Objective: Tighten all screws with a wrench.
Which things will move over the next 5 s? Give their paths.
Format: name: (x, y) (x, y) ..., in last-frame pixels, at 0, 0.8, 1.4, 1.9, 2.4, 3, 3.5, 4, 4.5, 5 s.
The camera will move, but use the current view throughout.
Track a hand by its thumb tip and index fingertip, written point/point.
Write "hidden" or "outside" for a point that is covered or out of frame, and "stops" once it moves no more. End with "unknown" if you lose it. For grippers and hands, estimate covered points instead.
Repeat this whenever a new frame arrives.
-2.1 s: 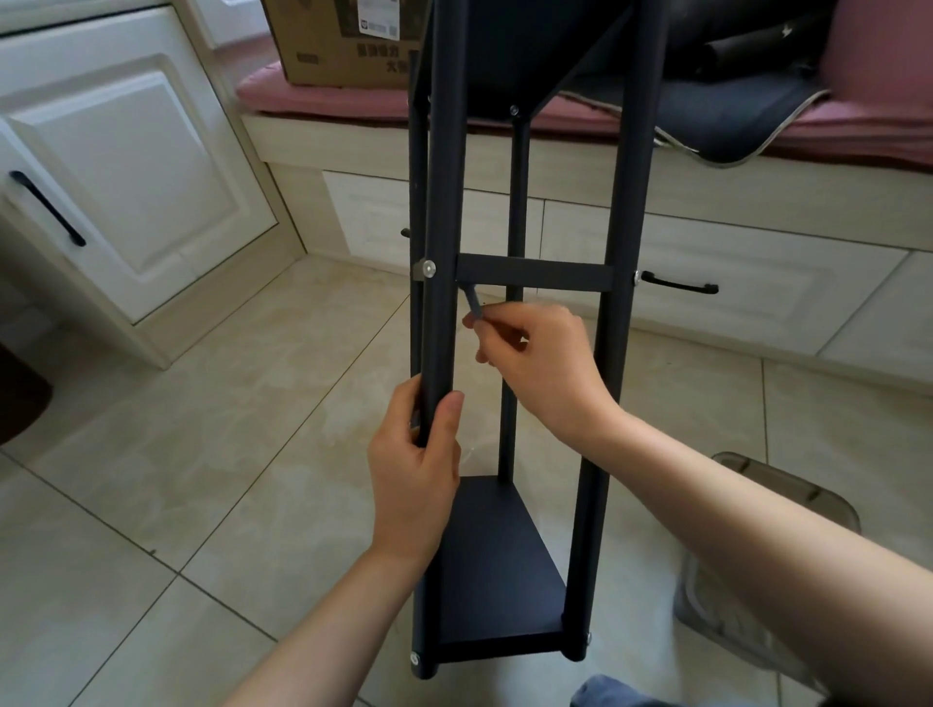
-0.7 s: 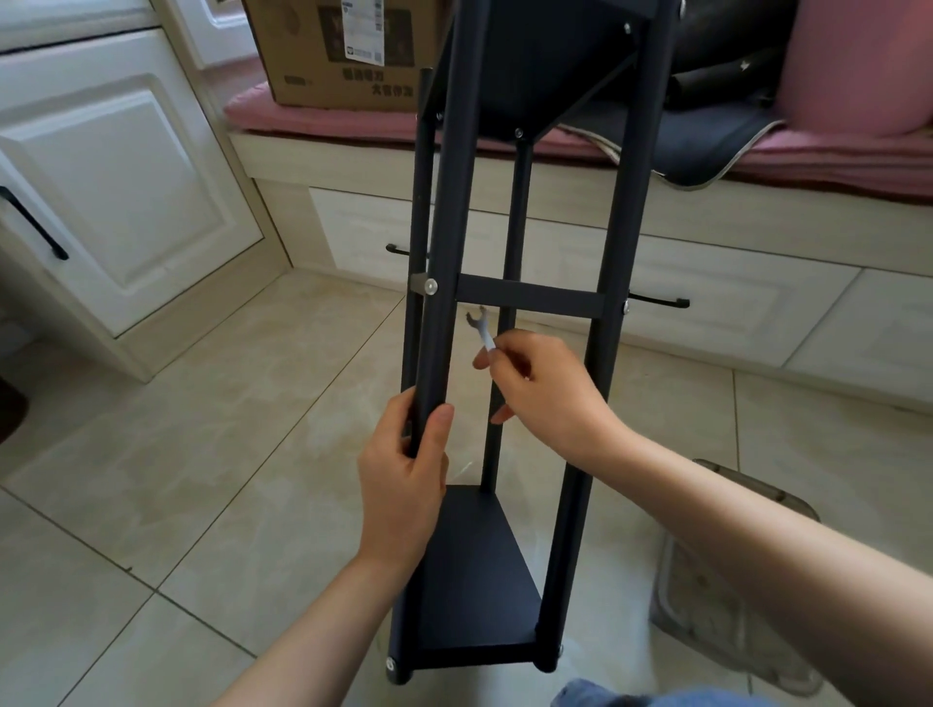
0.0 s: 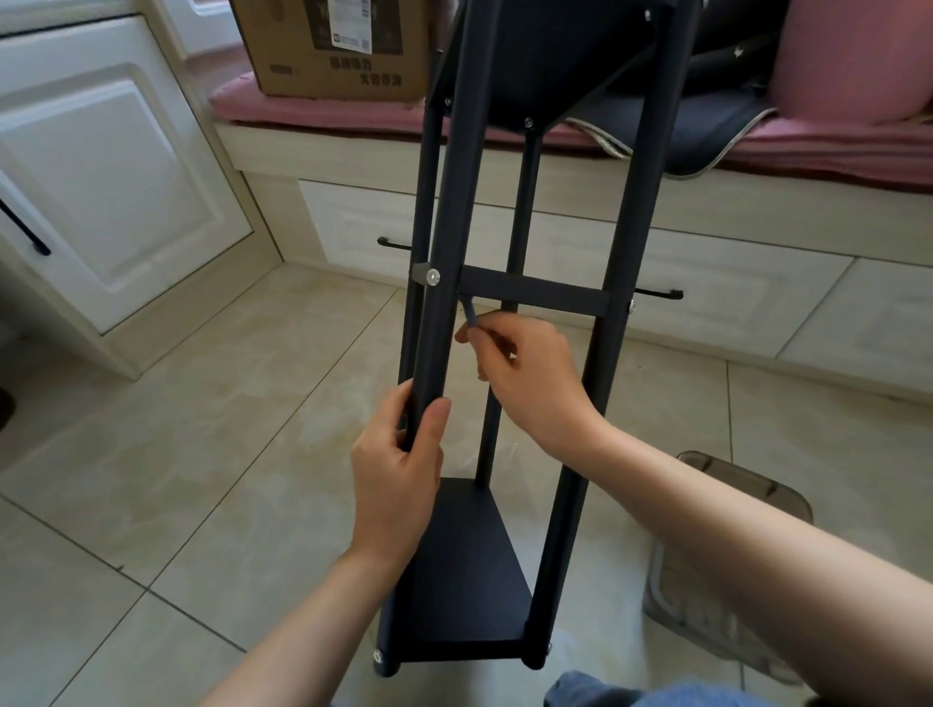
black three-tier shelf rack: (507, 287) (493, 280) (495, 286) (508, 290) (498, 288) (481, 285) (474, 290) (489, 292) (497, 294) (475, 287)
small silver wrench: (469, 312) (476, 316) (481, 319) (473, 315) (451, 312) (447, 315) (445, 318) (467, 326) (456, 316) (413, 309)
left hand: (444, 399)/(442, 384) (432, 396)/(436, 382) (429, 402)/(430, 388) (434, 405)/(434, 394) (426, 401)/(428, 393) (409, 400)/(416, 388) (403, 403)/(409, 390) (412, 407)/(413, 395) (420, 403)/(419, 393) (405, 393)/(407, 395)
right hand: (474, 328)/(457, 327) (421, 321)/(416, 320) (486, 337)/(466, 347) (484, 327)/(463, 325) (448, 331)/(439, 347) (412, 320)/(414, 339) (451, 338)/(435, 340) (480, 339)/(460, 344) (460, 327)/(442, 327) (406, 325)/(399, 336)

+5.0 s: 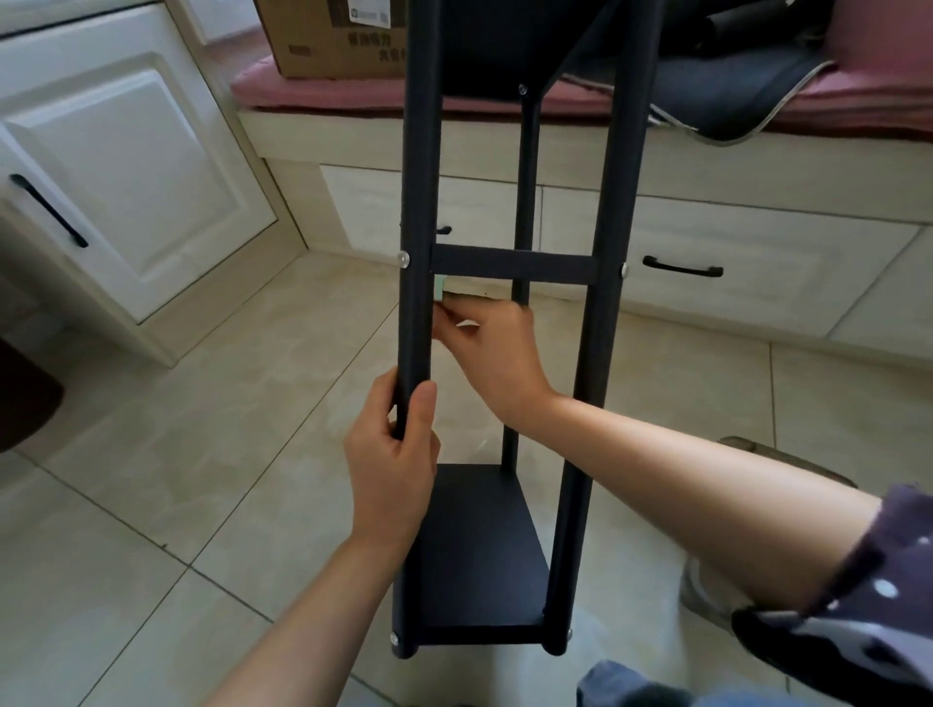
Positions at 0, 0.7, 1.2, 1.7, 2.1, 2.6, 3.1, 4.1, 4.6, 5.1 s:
black three-tier shelf rack: (504, 264) (491, 268) (499, 275) (493, 273) (484, 278) (489, 275) (497, 268) (455, 265) (452, 262) (468, 258)
small silver wrench: (439, 290) (495, 326) (630, 211) (613, 118) (570, 167) (555, 164) (479, 92) (439, 338) (407, 306) (419, 301)
left hand: (432, 376)/(434, 378) (418, 386)/(422, 383) (424, 413)/(416, 398) (410, 401)/(402, 402) (397, 386)/(386, 380) (561, 390)/(560, 394) (495, 360)/(502, 376) (384, 339)/(393, 371) (388, 321)/(400, 354) (408, 308)/(420, 342)
right hand: (432, 307)/(425, 318) (496, 351)/(481, 374) (624, 240)/(599, 262) (606, 158)/(582, 171) (569, 204)/(549, 209) (562, 200)/(537, 199) (488, 139)/(463, 144) (457, 353)/(438, 365) (424, 318)/(403, 335) (430, 316)/(419, 317)

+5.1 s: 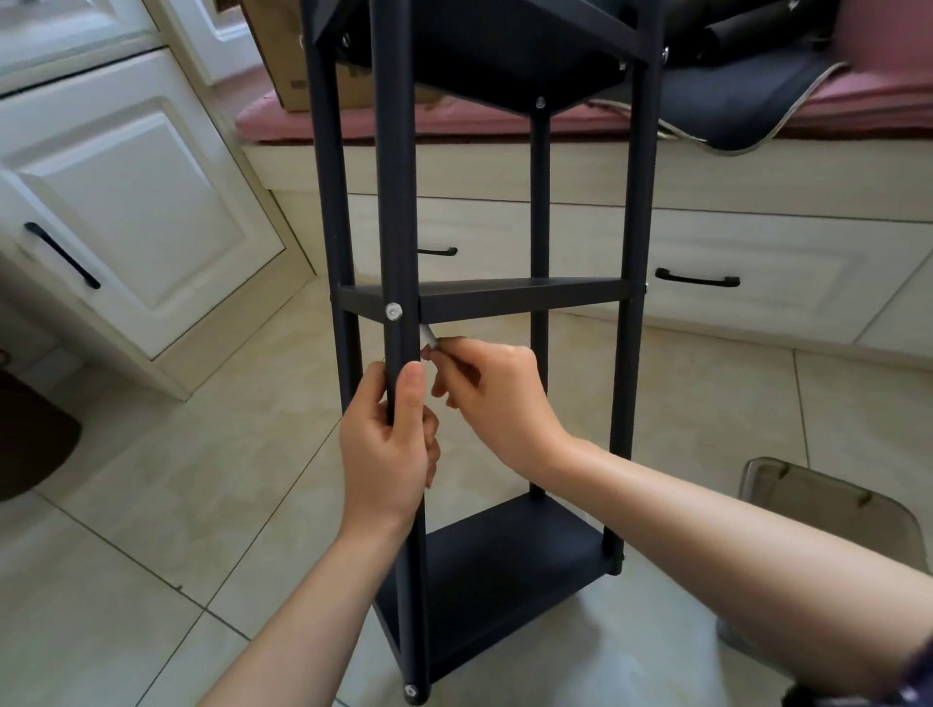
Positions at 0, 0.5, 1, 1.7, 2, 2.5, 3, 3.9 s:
black three-tier shelf rack: (478, 297) (484, 296) (497, 292) (504, 294) (505, 295) (501, 292) (486, 294) (491, 294)
small silver wrench: (429, 338) (446, 336) (464, 334) (461, 331) (453, 330) (451, 332) stops
left hand: (417, 352)/(431, 387) (419, 361)/(435, 389) (434, 357)/(448, 386) (445, 362)/(456, 392) (445, 363)/(457, 390) (432, 355)/(447, 381) (418, 353)/(429, 384) (422, 354)/(436, 384)
right hand: (441, 353)/(429, 354) (414, 349)/(410, 352) (477, 354)/(461, 359) (469, 339)/(453, 341) (460, 336)/(449, 352) (423, 337)/(416, 355) (463, 344)/(444, 355) (448, 335)/(436, 343)

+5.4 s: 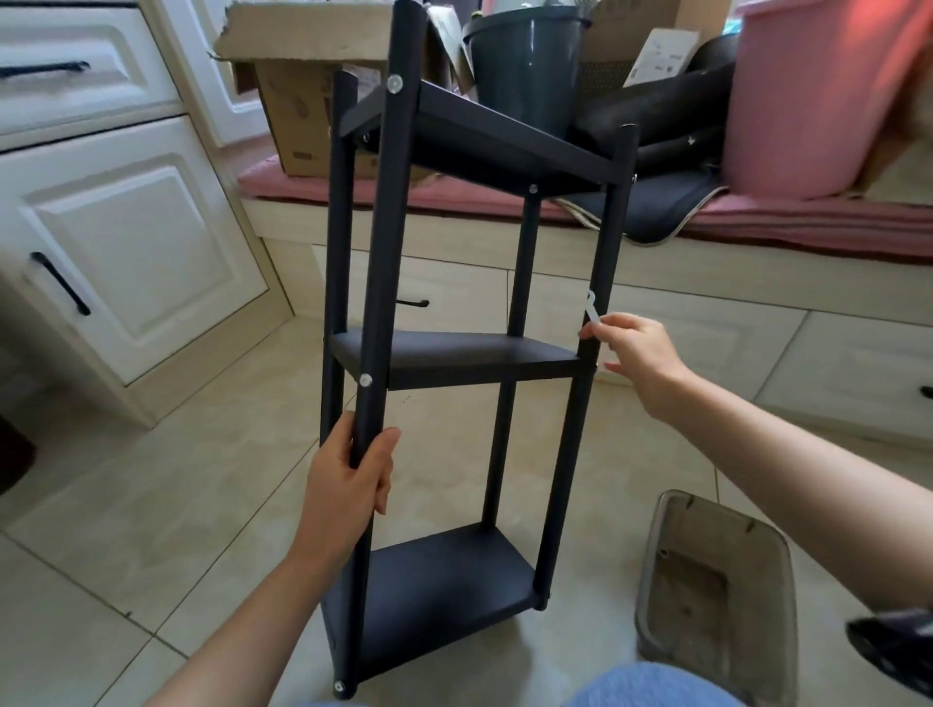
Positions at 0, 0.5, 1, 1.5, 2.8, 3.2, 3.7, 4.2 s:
black three-tier shelf rack: (456, 356) (460, 357) (456, 364) (457, 378) (422, 364) (400, 356) (414, 354) (428, 345)
small silver wrench: (592, 311) (580, 315) (567, 339) (543, 352) (393, 302) (415, 326) (426, 412) (411, 372)
left hand: (393, 427)/(388, 443) (361, 422)/(354, 417) (331, 428)/(325, 392) (349, 434)/(335, 401) (437, 393)/(458, 457) (362, 372)/(387, 443) (371, 372)/(406, 437) (379, 349)/(403, 418)
right hand: (588, 325)/(575, 335) (579, 336)/(572, 334) (568, 357)/(558, 367) (549, 371)/(538, 379) (407, 309)/(397, 319) (425, 346)/(415, 343) (433, 427)/(423, 429) (419, 380)/(404, 388)

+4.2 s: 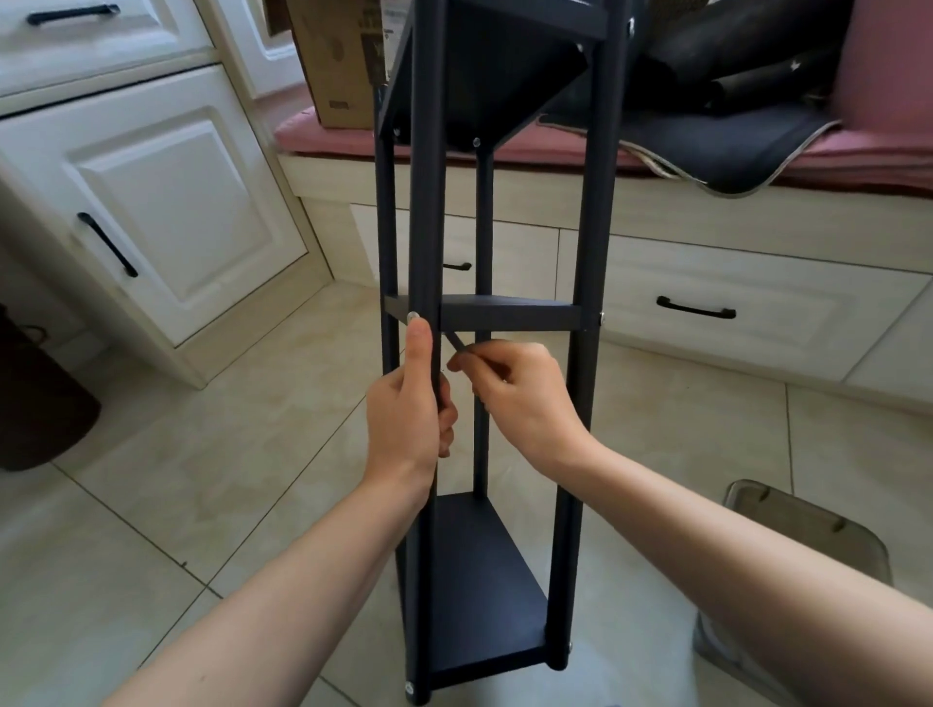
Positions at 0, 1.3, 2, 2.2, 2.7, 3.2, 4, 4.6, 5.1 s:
left hand: (422, 316)/(447, 394) (398, 311)/(431, 391) (404, 308)/(432, 391) (405, 311)/(431, 394) (413, 311)/(435, 395) (418, 314)/(446, 393) (409, 313)/(436, 390) (418, 313)/(439, 392) (421, 314)/(450, 384)
right hand: (466, 352)/(449, 360) (422, 337)/(415, 347) (470, 349)/(450, 350) (466, 341)/(446, 342) (450, 343)/(443, 359) (443, 338)/(434, 343) (480, 360)/(459, 358) (457, 339)/(441, 342) (444, 342)/(436, 334)

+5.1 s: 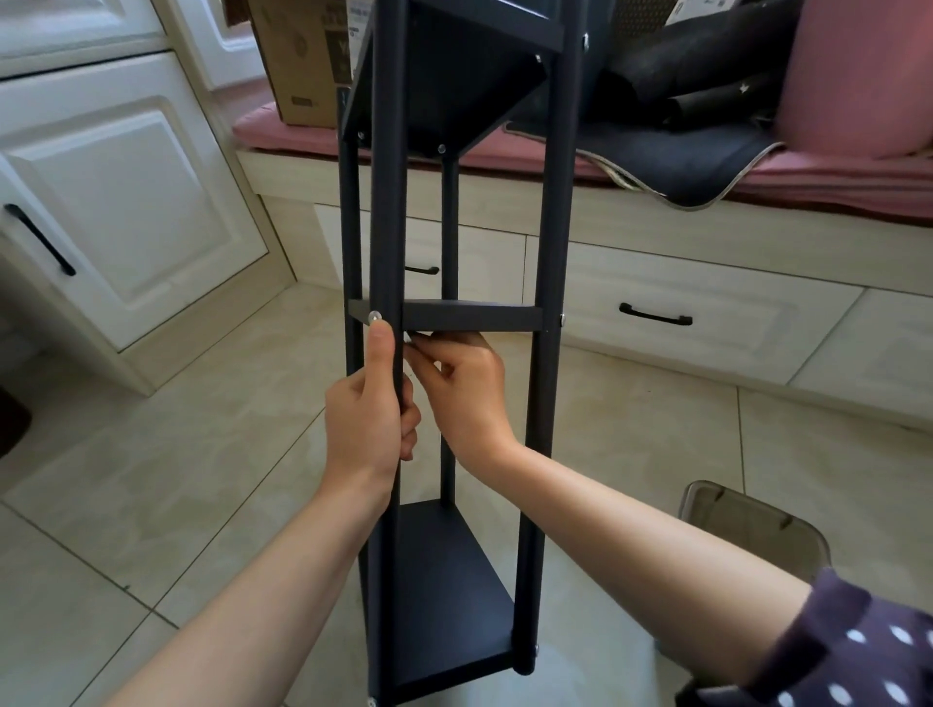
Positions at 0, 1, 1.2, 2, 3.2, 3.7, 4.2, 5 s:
black three-tier shelf rack: (448, 315) (436, 315) (430, 318) (431, 315) (449, 331) (464, 334) (471, 335) (480, 346)
small silver wrench: (410, 337) (406, 346) (417, 351) (405, 345) (651, 516) (745, 589) (740, 632) (740, 632)
left hand: (383, 321)/(414, 392) (365, 324)/(395, 403) (359, 327)/(392, 410) (361, 325)/(393, 405) (399, 345)/(426, 427) (420, 348)/(446, 434) (425, 357)/(452, 432) (444, 400)/(460, 484)
right hand: (408, 349)/(400, 340) (419, 362)/(404, 363) (435, 363)/(417, 369) (412, 358)/(407, 357) (624, 510)/(616, 522) (728, 602)/(734, 626) (741, 609)/(744, 624) (616, 280)/(617, 245)

